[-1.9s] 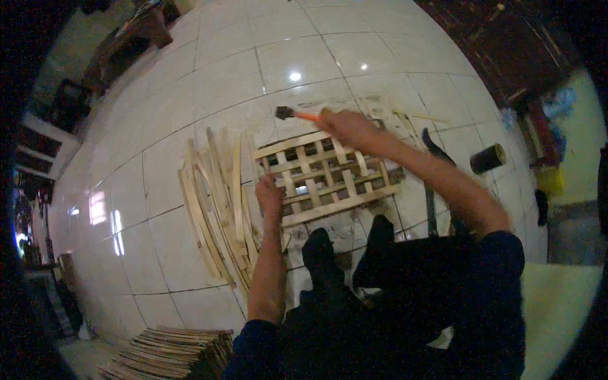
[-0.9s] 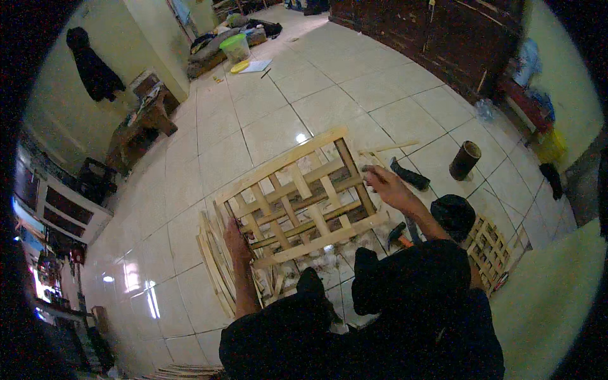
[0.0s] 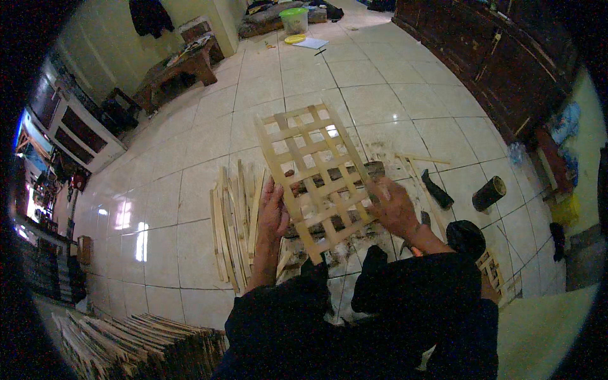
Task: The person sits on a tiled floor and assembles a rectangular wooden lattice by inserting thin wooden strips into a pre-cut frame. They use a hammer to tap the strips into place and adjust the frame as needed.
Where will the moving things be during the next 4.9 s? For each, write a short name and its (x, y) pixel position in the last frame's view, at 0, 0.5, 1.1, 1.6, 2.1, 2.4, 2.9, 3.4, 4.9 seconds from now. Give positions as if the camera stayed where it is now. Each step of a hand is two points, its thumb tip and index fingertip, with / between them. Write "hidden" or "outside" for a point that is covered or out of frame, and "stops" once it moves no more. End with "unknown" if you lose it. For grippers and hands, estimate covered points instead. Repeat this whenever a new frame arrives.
woven bamboo lattice with edge strips: (316, 176) (310, 178) (307, 178) (300, 177) (296, 160) (300, 159) (194, 132) hidden hidden
woven bamboo lattice panel: (491, 273) (491, 273) (491, 273) (491, 273) (491, 273) (491, 273) hidden hidden (473, 295)
left hand: (281, 184)/(282, 170) (282, 195)/(273, 181) (278, 195)/(284, 194) (273, 195)/(278, 194) (286, 193)/(288, 188) (292, 197)/(293, 192) (188, 163)/(195, 159) unknown
right hand: (369, 207)/(368, 184) (363, 186)/(362, 195) (381, 177)/(372, 182) (368, 174)/(369, 175) (322, 194)/(319, 185) (323, 195)/(323, 188) (345, 163)/(342, 163) (306, 213)/(305, 211) (478, 305)/(481, 306)

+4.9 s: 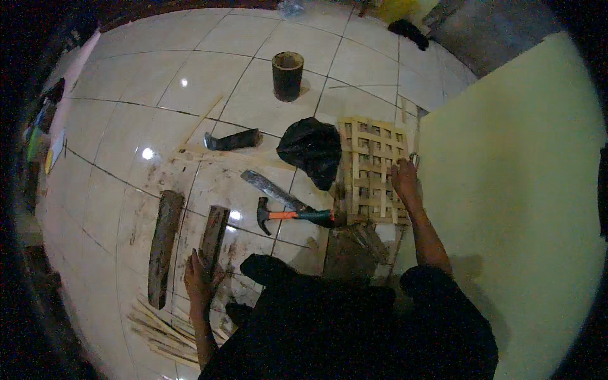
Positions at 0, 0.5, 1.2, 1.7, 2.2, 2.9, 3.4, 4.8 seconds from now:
woven bamboo lattice panel: (374, 171) (366, 164) (153, 308) (151, 302) (155, 299) (158, 300) (165, 294) (165, 299)
left hand: (215, 274)/(192, 253) (216, 274)/(208, 261) (175, 264)/(165, 248) (196, 294)/(195, 284) (195, 308)/(205, 301) (169, 308)/(176, 304) (173, 304)/(179, 301) (188, 319)/(195, 316)
right hand: (390, 168)/(394, 164) (391, 167)/(398, 161) (144, 194)/(143, 182) (166, 180)/(161, 175) (203, 217)/(205, 211) (198, 203)/(202, 194) (195, 200)/(202, 194) (219, 211)/(224, 210)

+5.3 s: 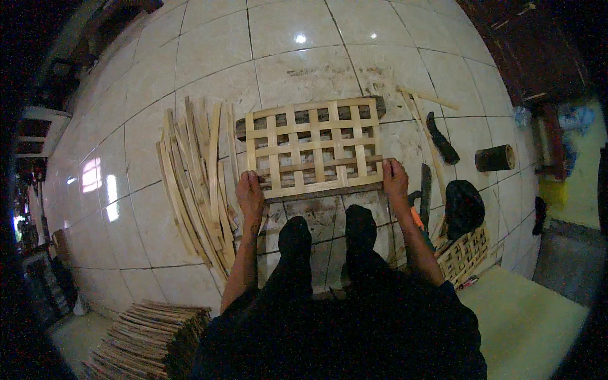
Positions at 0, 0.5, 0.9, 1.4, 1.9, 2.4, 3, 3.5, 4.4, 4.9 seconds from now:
woven bamboo lattice panel: (314, 147) (316, 146) (314, 146) (312, 150) (303, 148) (314, 147) (321, 184) stops
left hand: (252, 173)/(255, 179) (300, 179)/(281, 158) (341, 196)/(331, 157) (340, 197)/(331, 158) (346, 194)/(333, 156) (257, 146)/(251, 144) (263, 187)/(258, 182) (268, 150)/(269, 154) stops
right hand: (385, 162)/(385, 162) (378, 120)/(383, 112) (344, 112)/(350, 99) (347, 113)/(352, 103) (353, 111)/(355, 99) (377, 124)/(378, 129) (394, 162)/(394, 163) (387, 137)/(385, 151) (387, 143)/(386, 155) (372, 136)/(378, 133)

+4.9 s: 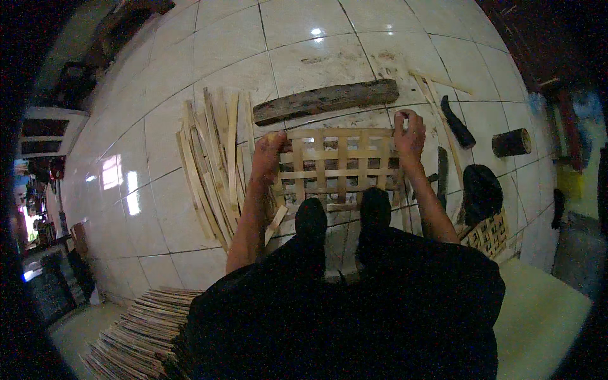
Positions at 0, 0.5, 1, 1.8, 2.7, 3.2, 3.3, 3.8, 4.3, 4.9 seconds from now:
woven bamboo lattice panel: (339, 166) (341, 167) (341, 166) (346, 165) (334, 126) (333, 131) (335, 130) (330, 127) stops
thin bamboo strip: (232, 144) (232, 144) (232, 144) (232, 144) (232, 144) (232, 144) (232, 144) (232, 144) (232, 148) (277, 134)
left hand: (284, 133)/(288, 138) (284, 134)/(288, 139) (284, 133)/(287, 139) (284, 132)/(288, 137) (265, 108)/(266, 111) (279, 146)/(277, 148) (279, 142)/(278, 144) (266, 148)/(256, 145) (230, 170)/(230, 167) (253, 170)/(248, 165)
right hand: (388, 119)/(394, 116) (311, 147)/(322, 124) (312, 145)/(322, 126) (409, 116)/(412, 113) (388, 96)/(392, 96) (397, 109)/(399, 111) (398, 109)/(400, 110) (409, 115)/(416, 106) (423, 123)/(423, 120) (397, 121)/(398, 112)

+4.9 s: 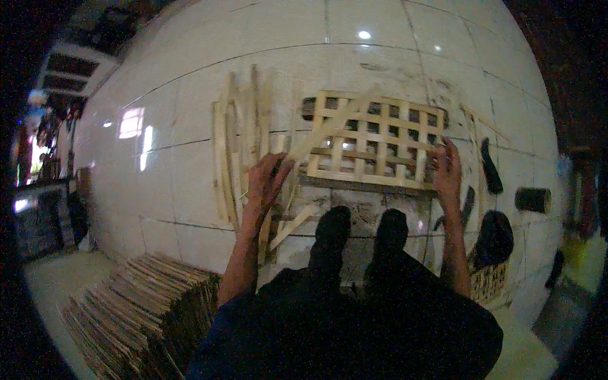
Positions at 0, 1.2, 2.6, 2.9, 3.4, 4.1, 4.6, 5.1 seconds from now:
thin bamboo strip: (321, 133) (373, 184) (372, 180) (373, 180) hidden hidden hidden hidden
left hand: (287, 163)/(283, 157) (318, 135)/(314, 138) (320, 140)/(320, 142) (322, 140)/(320, 142) (318, 139)/(316, 139) (319, 139)/(320, 139) (320, 140)/(320, 140) (273, 156)/(262, 151)
right hand: (440, 152)/(442, 143) (444, 191)/(443, 185) (443, 173)/(441, 172) (443, 172)/(442, 172) (443, 168)/(440, 168) (437, 172)/(436, 174) (438, 172)/(438, 172) (458, 172)/(453, 172)

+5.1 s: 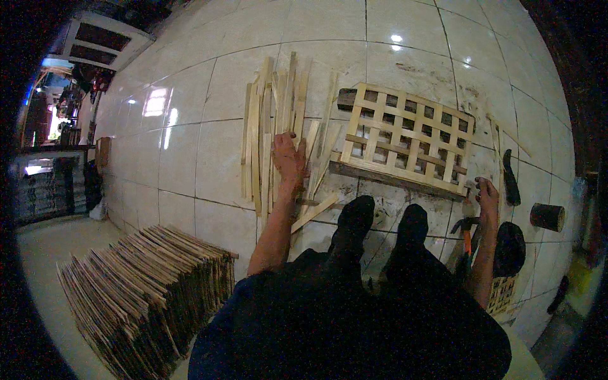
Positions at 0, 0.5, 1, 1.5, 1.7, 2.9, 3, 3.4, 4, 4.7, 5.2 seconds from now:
thin bamboo strip: (300, 109) (302, 115) (416, 160) (407, 175) (406, 175) (407, 174) (407, 173) (399, 174) (403, 175) stops
left hand: (305, 141)/(295, 135) (287, 140)/(286, 137) (368, 163)/(376, 152) (378, 172)/(383, 161) (377, 170)/(382, 159) (382, 175)/(391, 159) (398, 178)/(408, 160) (443, 191)/(451, 180) (441, 189)/(448, 182) (439, 187)/(444, 180) (445, 185)/(446, 179)
right hand: (480, 179)/(476, 179) (481, 178)/(474, 179) (479, 163)/(471, 159) (467, 189)/(465, 186) (466, 190)/(464, 188) (466, 192)/(464, 190) (465, 191)/(463, 189) (463, 191)/(462, 189) (510, 247)/(510, 246) (501, 245)/(504, 245) (500, 251)/(505, 254)

